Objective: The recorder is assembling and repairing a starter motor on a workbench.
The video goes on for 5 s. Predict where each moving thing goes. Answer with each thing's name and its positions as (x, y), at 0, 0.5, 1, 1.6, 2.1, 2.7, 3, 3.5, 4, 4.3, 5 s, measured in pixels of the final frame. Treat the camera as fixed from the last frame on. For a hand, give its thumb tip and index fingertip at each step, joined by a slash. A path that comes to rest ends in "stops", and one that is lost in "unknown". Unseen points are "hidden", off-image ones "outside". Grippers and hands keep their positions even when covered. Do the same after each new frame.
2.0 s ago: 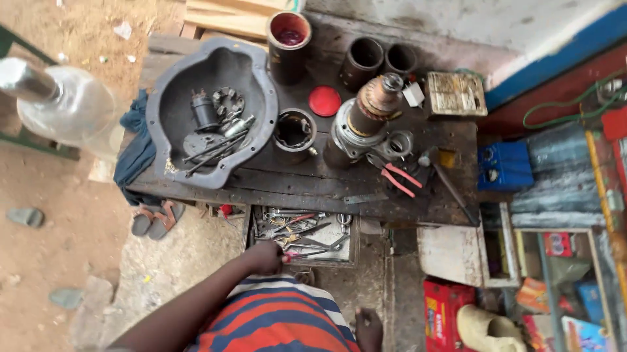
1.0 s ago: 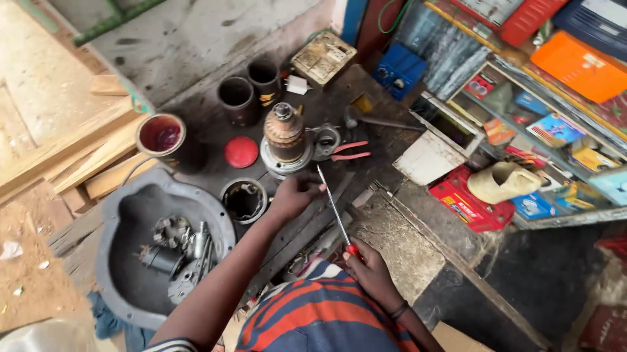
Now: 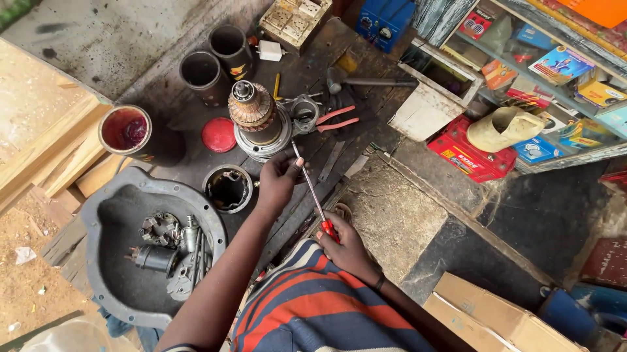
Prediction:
red-handled screwdriver: (315, 198) (311, 200) (302, 210) (307, 209) (304, 204) (309, 199) (319, 191) (312, 194) (308, 185) (310, 192) (318, 183)
starter motor armature and housing assembly: (258, 119) (258, 119) (258, 119) (258, 119) (258, 119) (264, 120) (267, 121) (248, 135) (246, 136) (240, 140) (238, 127)
left hand: (301, 160)/(301, 149) (300, 160)/(300, 149) (295, 157)/(303, 149) (298, 174)/(304, 176) (230, 114)/(232, 119) (240, 108)/(249, 101) (240, 109)/(246, 106) (275, 90)/(277, 104) (285, 107)/(281, 115) (282, 114)/(280, 121) (279, 109)/(284, 110)
right hand: (318, 236)/(315, 211) (311, 237)/(309, 213) (294, 237)/(301, 218) (307, 225)/(304, 234) (300, 225)/(305, 232) (307, 221)/(304, 231) (323, 221)/(324, 213) (321, 222)/(323, 205) (326, 213)/(321, 203) (329, 210)/(325, 217) (326, 208)/(324, 191)

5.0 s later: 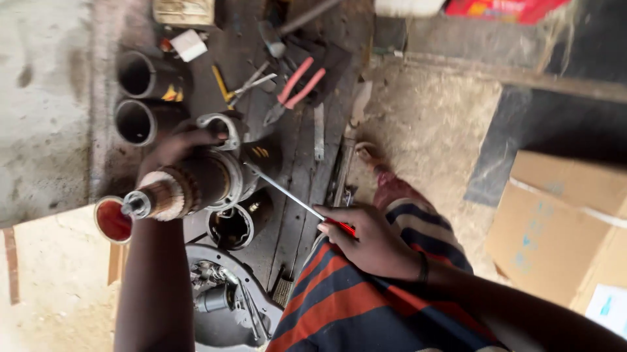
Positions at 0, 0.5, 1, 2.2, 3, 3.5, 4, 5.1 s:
red-handled screwdriver: (302, 203) (306, 201) (309, 204) (296, 205) (295, 208) (293, 210) (291, 212) (270, 239)
starter motor armature and housing assembly: (194, 184) (195, 180) (203, 183) (206, 198) (202, 204) (203, 204) (205, 207) (147, 253)
left hand: (215, 140)/(224, 131) (219, 136)/(234, 118) (229, 136)/(241, 116) (218, 160)/(217, 136) (215, 164)/(214, 141) (217, 165)/(216, 143) (217, 171)/(208, 150) (116, 183)/(150, 166)
right hand: (326, 227)/(314, 207) (327, 226)/(316, 205) (329, 227)/(321, 205) (321, 226)/(313, 212) (322, 227)/(316, 213) (323, 228)/(315, 215) (326, 233)/(312, 214) (304, 241)/(299, 250)

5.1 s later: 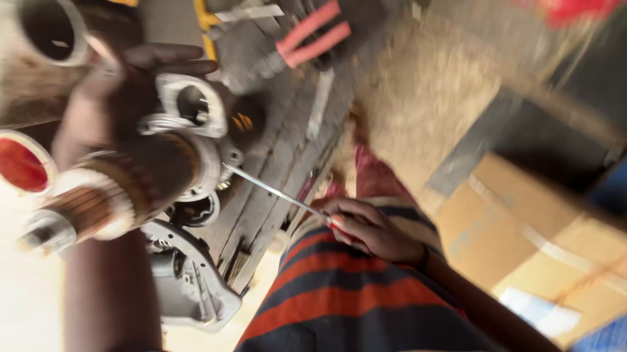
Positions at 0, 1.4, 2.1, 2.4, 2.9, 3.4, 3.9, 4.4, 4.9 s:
red-handled screwdriver: (294, 200) hidden (269, 182) (269, 182) hidden hidden hidden hidden hidden
starter motor armature and housing assembly: (147, 176) (117, 213) (117, 213) (117, 213) (117, 213) (82, 232) (77, 221) (77, 224) (85, 213)
silver solenoid plunger: hidden (143, 319) (144, 300) (110, 347) (104, 294) (81, 142) (100, 147) (110, 147) (107, 147)
left hand: (124, 64)/(177, 57) (152, 337)/(152, 335) (157, 300)/(142, 303) (129, 339)/(111, 347) (83, 320)/(112, 293) outside/(14, 336) outside (15, 316)/outside (33, 301)/outside
right hand: (335, 217)/(325, 224) (319, 124)/(328, 115) (302, 191)/(308, 184) (187, 283)/(189, 266) (152, 326)/(82, 300) (50, 155)/(59, 139) (103, 182)/(86, 149) (115, 181)/(99, 151) (109, 180)/(108, 158)

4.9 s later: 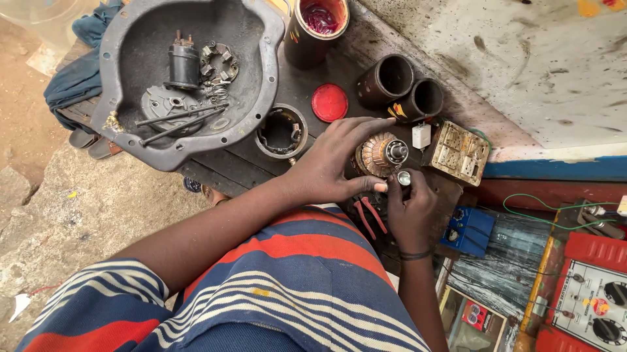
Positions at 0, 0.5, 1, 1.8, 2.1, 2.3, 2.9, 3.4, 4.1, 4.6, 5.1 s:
starter motor armature and housing assembly: (377, 158) (363, 159) (368, 165) (367, 177) (366, 178) (362, 178) (367, 178) (368, 179) (352, 182) (352, 178) (352, 174)
silver solenoid plunger: (404, 179) (397, 180) (403, 189) hidden hidden hidden hidden hidden (398, 196) (399, 191) (400, 190)
left hand: (382, 193)/(388, 121) (355, 193)/(371, 124) (352, 187)/(357, 135) (342, 190)/(351, 136) (342, 195)/(354, 139) (341, 199)/(354, 143) (358, 209)/(365, 150) (362, 212)/(365, 152) (350, 202)/(362, 146) stops
right hand: (389, 177)/(397, 174) (384, 178)/(402, 178) (389, 185)/(408, 192) (396, 196)/(399, 191) (398, 198)/(400, 188) (400, 194)/(406, 186) (399, 157)/(399, 178) (394, 157)/(393, 176) (387, 200)/(392, 178) (385, 199)/(391, 175) (391, 194)/(400, 175)

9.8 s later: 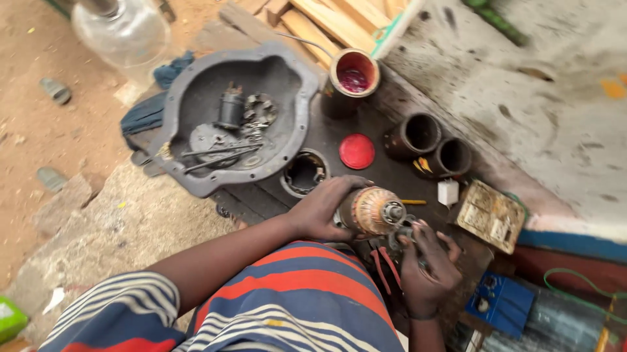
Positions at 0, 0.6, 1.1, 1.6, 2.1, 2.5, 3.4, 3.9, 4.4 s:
round grey end cover: (210, 143) hidden hidden (223, 139) (204, 136) stops
left hand: (357, 238)/(368, 184) (252, 137)/(251, 123) (253, 155)/(219, 131) (240, 149)/(203, 125) (214, 138)/(188, 117) (206, 138)/(184, 119) (209, 140)/(184, 123) (209, 139)/(183, 123) (208, 134)/(184, 118)
right hand: (404, 238)/(411, 228) (404, 242)/(422, 230) (401, 241)/(424, 226) (400, 241)/(425, 226) (409, 241)/(424, 229) (400, 242)/(414, 235) (398, 243)/(423, 219) (440, 208)/(446, 194) (415, 204)/(398, 213)

